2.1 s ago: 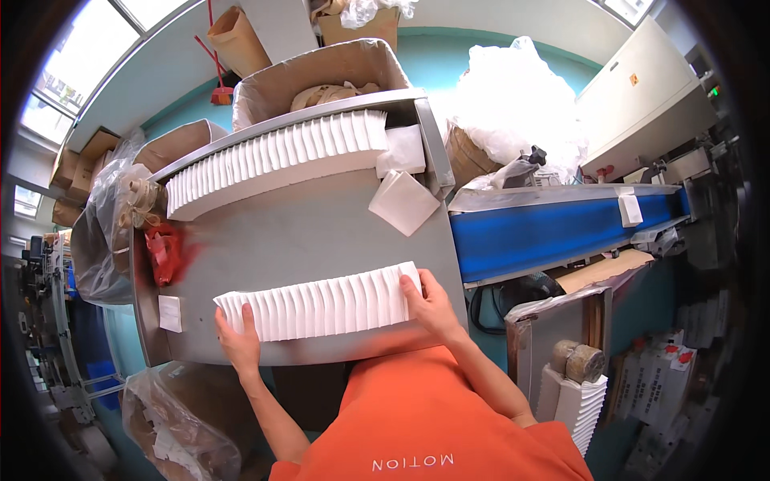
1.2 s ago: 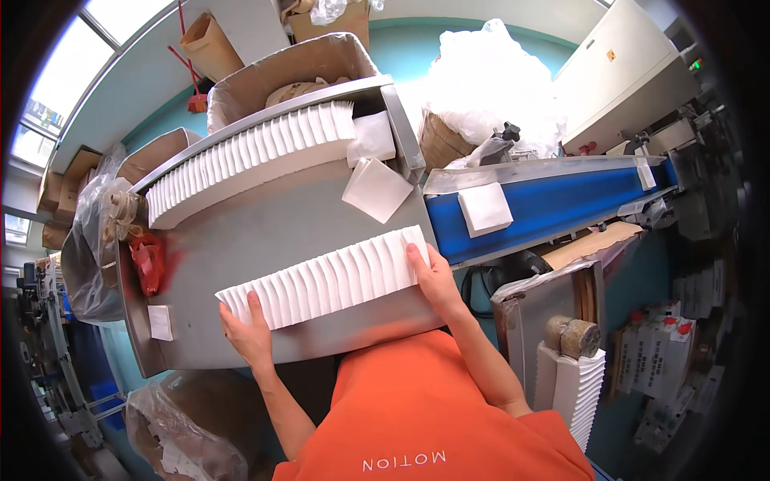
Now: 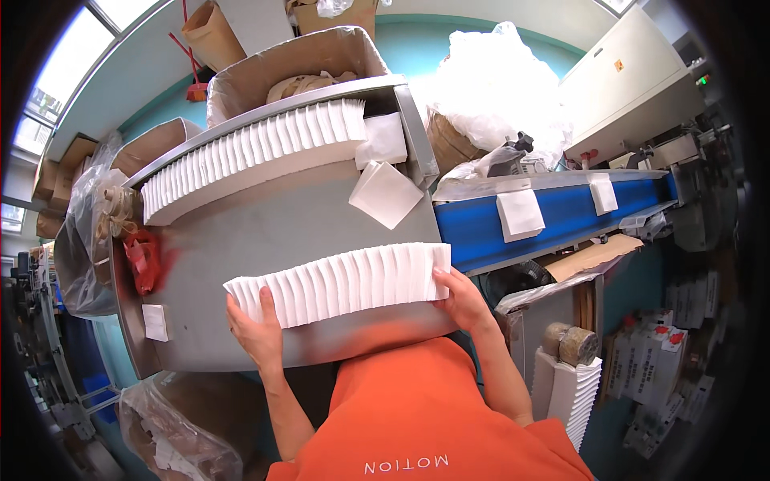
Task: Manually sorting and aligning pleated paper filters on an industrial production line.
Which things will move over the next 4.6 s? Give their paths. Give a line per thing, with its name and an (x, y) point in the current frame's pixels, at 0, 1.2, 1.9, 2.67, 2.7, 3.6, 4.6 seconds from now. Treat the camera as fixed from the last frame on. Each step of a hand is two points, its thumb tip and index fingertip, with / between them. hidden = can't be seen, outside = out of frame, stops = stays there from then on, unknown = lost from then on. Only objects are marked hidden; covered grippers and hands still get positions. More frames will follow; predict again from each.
shorter row of white folded papers: (337, 284) (341, 288) (351, 285) (353, 282) (354, 281) (363, 278) (364, 276)
small white paper stack: (440, 267) (642, 186) (642, 186) (642, 186) (642, 186) hidden hidden
left hand: (262, 291)/(228, 294) (278, 286)/(241, 286) (284, 282)/(240, 273) (309, 286)/(253, 266) (307, 285)/(251, 266) (327, 287)/(268, 260) (342, 289)/(270, 258)
right hand: (438, 266)/(427, 263) (426, 255)/(417, 258) (453, 253)/(447, 255) (428, 266)/(418, 264) (433, 269)/(420, 267) (430, 256)/(427, 256) (454, 255)/(447, 249)

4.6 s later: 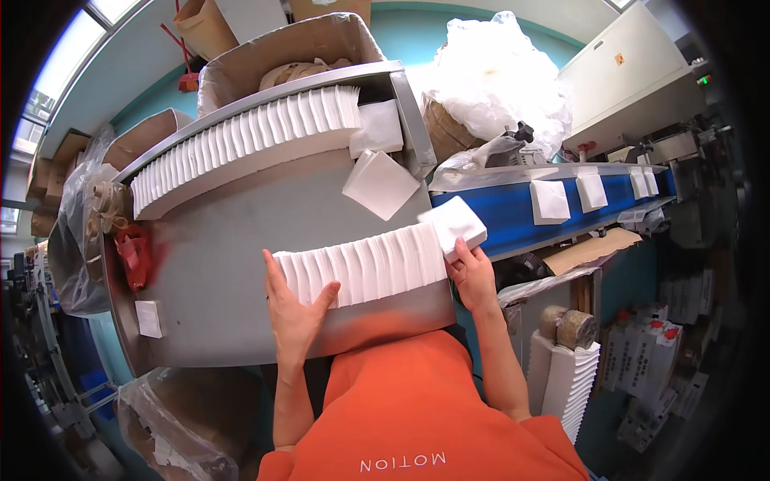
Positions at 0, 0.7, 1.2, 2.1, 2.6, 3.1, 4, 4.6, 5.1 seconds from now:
shorter row of white folded papers: (359, 269) (371, 265) (373, 264) (369, 264) (371, 265) (379, 262) (391, 265) stops
small white paper stack: (455, 226) (546, 199) (546, 199) (546, 199) hidden hidden hidden hidden hidden
small white paper stack: hidden hidden (475, 208) (625, 186) (625, 186) (625, 186) hidden hidden hidden
small white paper stack: hidden hidden hidden hidden hidden hidden (460, 222) (611, 202) (611, 202)
left hand: (336, 283)/(262, 252) (358, 287)/(287, 246) (368, 285)/(298, 242) (380, 283)/(317, 237) unknown
right hand: (451, 246)/(444, 240) (425, 249)/(425, 247) (443, 241)/(437, 241) (420, 262)/(410, 260) (418, 253)/(405, 252) (415, 254)/(407, 250) (443, 245)/(435, 246) (419, 256)/(409, 254) (405, 258)/(404, 252)

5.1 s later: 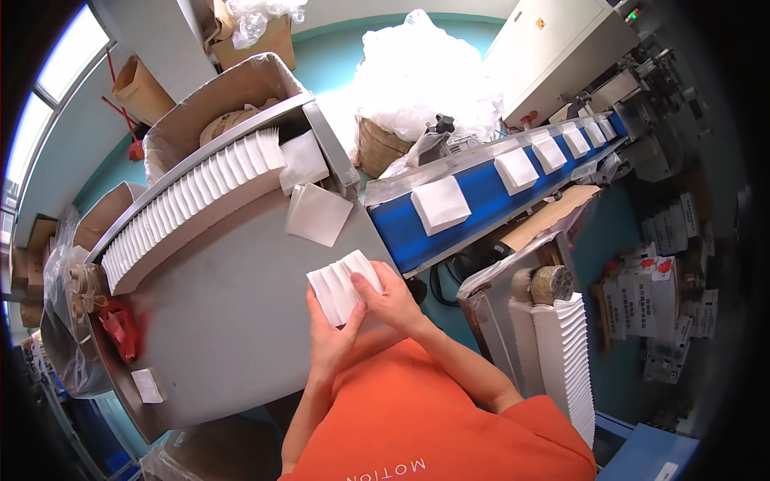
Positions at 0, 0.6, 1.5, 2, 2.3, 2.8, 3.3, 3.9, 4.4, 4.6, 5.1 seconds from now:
shorter row of white folded papers: (344, 285) (351, 281) (305, 283) (189, 307) (221, 334) (327, 292) (307, 287) (290, 317) (281, 342) (218, 325) (305, 301)
white folded paper sheet: hidden hidden hidden hidden (292, 341) (172, 419) stops
white folded paper sheet: hidden hidden hidden hidden hidden hidden hidden hidden (258, 310) (188, 334) (173, 356)
left hand: (360, 303)/(315, 277) (363, 301)/(324, 273) (301, 273)/(293, 270) (170, 319)/(172, 310) (197, 339)/(202, 342) (328, 279)/(301, 287) (332, 288)/(275, 272) (280, 322)/(264, 315) (267, 347)/(261, 323) (209, 336)/(199, 331) (313, 304)/(280, 299)
right hand: (358, 275)/(359, 270) (360, 271)/(360, 271) (322, 280)/(313, 243) (249, 310)/(231, 308) (297, 279)/(283, 240) (373, 259)/(370, 242) (332, 272)/(323, 275) (331, 191)/(322, 181) (305, 207)/(304, 187) (324, 197)/(327, 190) (363, 258)/(367, 249)

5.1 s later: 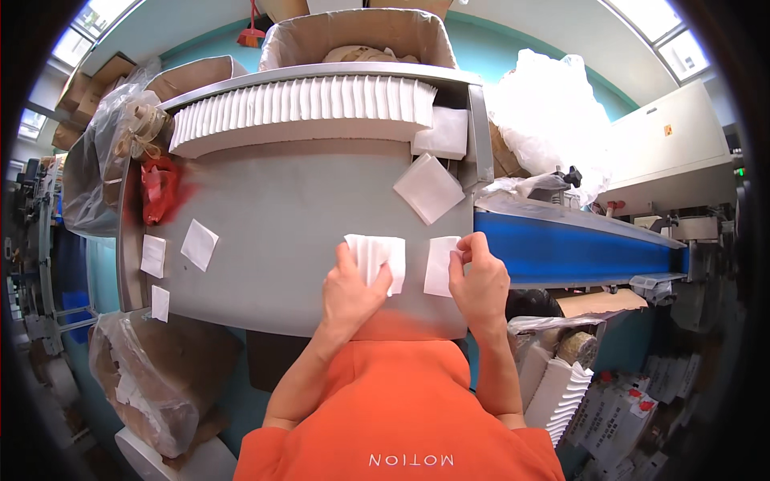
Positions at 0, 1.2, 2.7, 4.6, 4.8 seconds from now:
shorter row of white folded papers: (377, 261) (432, 275) (437, 262) hidden hidden
left hand: (385, 269)/(351, 246) (437, 286)/(418, 249) (413, 262)/(432, 252) (126, 355)/(125, 356) (122, 334)/(116, 331)
right hand: (456, 252)/(464, 246) (488, 261)/(473, 264) (414, 317)/(465, 254) (218, 302)/(215, 288) (229, 309)/(227, 292)

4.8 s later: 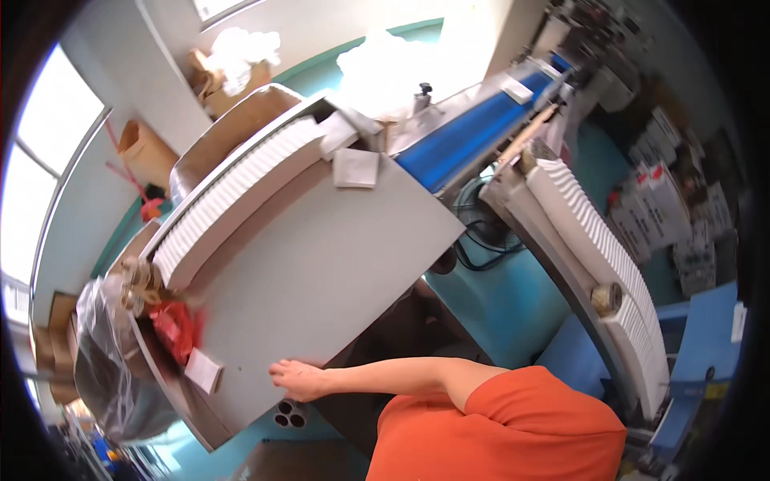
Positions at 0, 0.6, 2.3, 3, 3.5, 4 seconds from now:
long row of white folded papers: (590, 234) (590, 234) (583, 220) (578, 183) (383, 239) (320, 308)
tape-wrapped cylindrical weight: (537, 154) (523, 148) (498, 182) stops
tape-wrapped cylindrical weight: (606, 298) (614, 272) (590, 287) (590, 287) hidden hidden
left hand: outside (515, 147)/(517, 137) (537, 183)/(502, 161) (526, 155)/(493, 132) (287, 343)/(247, 339) (293, 403)/(250, 417)
right hand: (290, 395)/(276, 383) (593, 282)/(597, 280) (613, 275)/(613, 278) (630, 259)/(629, 255) (466, 208)/(468, 178) (428, 254)/(428, 208)

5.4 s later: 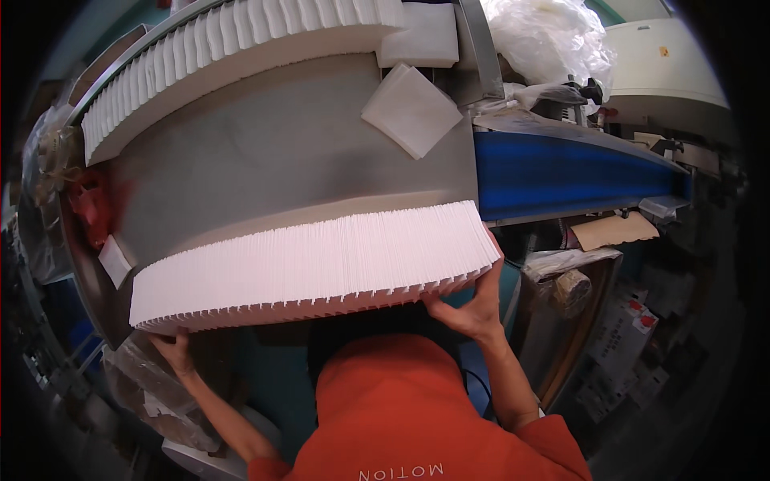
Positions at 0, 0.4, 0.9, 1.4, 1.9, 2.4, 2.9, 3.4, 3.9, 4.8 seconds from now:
long row of white folded papers: (315, 267) (296, 239) (308, 226) (305, 229) (296, 216) (297, 216) (301, 216) stops
small white paper stack: hidden (528, 250) (726, 267) (726, 267) (726, 267) (726, 267) (726, 267) (726, 267) hidden hidden
small white paper stack: hidden hidden (539, 249) (713, 249) (713, 249) (713, 249) (713, 249) (713, 249) (713, 249) hidden
small white paper stack: hidden hidden hidden (545, 257) (593, 214) (717, 254) stops
small white paper stack: hidden hidden hidden hidden hidden (499, 175) (583, 174) stops
small white paper stack: hidden hidden hidden hidden hidden hidden (501, 172) (585, 173) stops
small white paper stack: hidden hidden hidden hidden hidden hidden hidden (494, 179) (576, 171) (576, 171)
small white paper stack: hidden hidden hidden hidden hidden hidden hidden hidden (483, 200) (592, 178)
left hand: (180, 326)/(149, 311) (121, 273)/(102, 273) (129, 256)/(108, 252) (131, 255)/(111, 252) (131, 253)/(111, 250) (140, 248)/(116, 245) (145, 245)/(119, 241) (150, 239)/(123, 237) (154, 238)/(125, 238) (161, 236)/(132, 239)
right hand: (429, 298)/(476, 233) (474, 203)/(462, 197) (479, 196)/(471, 187) (487, 201)/(478, 193) (488, 202)/(475, 194) (493, 197)/(480, 190) (494, 193)/(481, 185) (491, 198)/(476, 190) (481, 206)/(467, 197) (456, 198)/(434, 194)

